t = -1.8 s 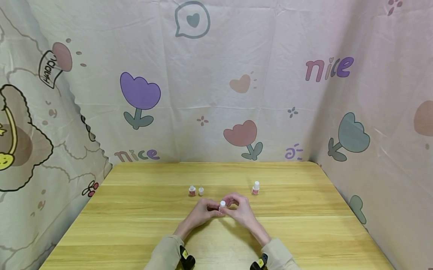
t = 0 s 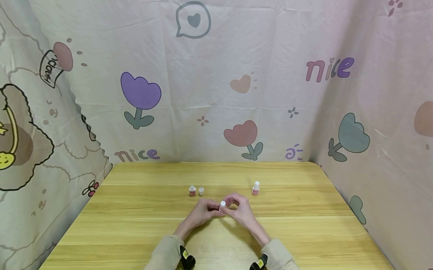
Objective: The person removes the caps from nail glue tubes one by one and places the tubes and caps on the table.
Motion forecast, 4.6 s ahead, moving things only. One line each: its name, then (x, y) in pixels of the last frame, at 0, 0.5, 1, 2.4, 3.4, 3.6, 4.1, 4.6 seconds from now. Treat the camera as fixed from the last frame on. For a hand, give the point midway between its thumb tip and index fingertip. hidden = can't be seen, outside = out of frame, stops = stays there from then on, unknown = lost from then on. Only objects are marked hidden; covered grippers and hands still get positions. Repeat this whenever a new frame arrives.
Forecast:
white nail glue brush cap: (223, 204) (223, 204) (223, 204) (224, 201) (227, 197) (227, 196) (234, 191) (238, 188)
right hand: (218, 208) (218, 208) (218, 208) (219, 204) (221, 199) (222, 198) (230, 193) (234, 188)

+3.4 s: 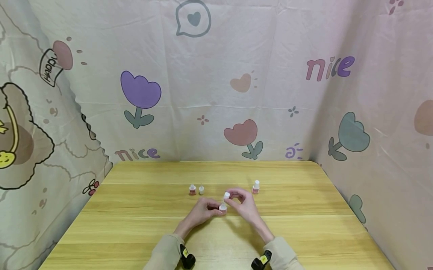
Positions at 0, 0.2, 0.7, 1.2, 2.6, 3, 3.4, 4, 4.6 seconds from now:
white nail glue brush cap: (227, 196) (227, 195) (234, 190) (238, 187) (237, 189) (235, 189) (234, 190) (235, 192) (234, 194)
left hand: (220, 214) (221, 214) (220, 214) (221, 213) (221, 214) (221, 213) (221, 213) (221, 212) (220, 205)
right hand: (221, 198) (222, 197) (230, 192) (234, 187) (234, 191) (233, 192) (230, 190) (230, 193) (229, 197)

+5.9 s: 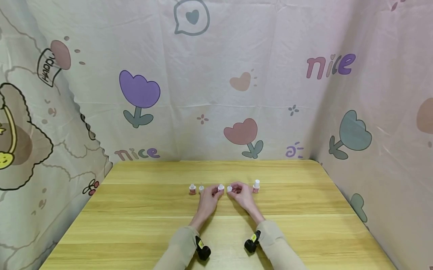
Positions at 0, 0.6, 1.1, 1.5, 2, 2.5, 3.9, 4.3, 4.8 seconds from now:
left hand: (219, 191) (218, 189) (217, 188) (216, 189) (215, 191) (213, 192) (229, 195) (237, 192) (246, 190)
right hand: (225, 192) (224, 191) (224, 191) (225, 190) (228, 192) (232, 195) (263, 201) (270, 200) (274, 199)

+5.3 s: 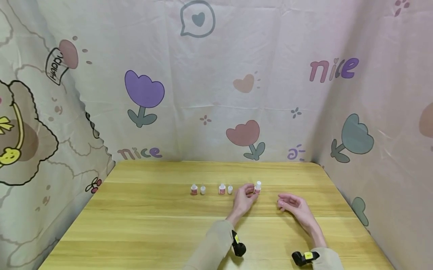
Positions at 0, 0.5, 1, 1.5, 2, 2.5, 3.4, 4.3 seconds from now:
small nail glue bottle with pink label: (258, 190) (259, 190) (259, 189) (255, 193) (241, 200) (226, 206) stops
white nail glue brush cap: (258, 184) (260, 184) (261, 185) (256, 189) (242, 195) (227, 201) stops
left hand: (253, 192) (256, 193) (258, 194) (254, 198) (239, 208) (224, 213) stops
right hand: (277, 201) (279, 202) (278, 202) (272, 202) (264, 203) (252, 204) (229, 207) (224, 207)

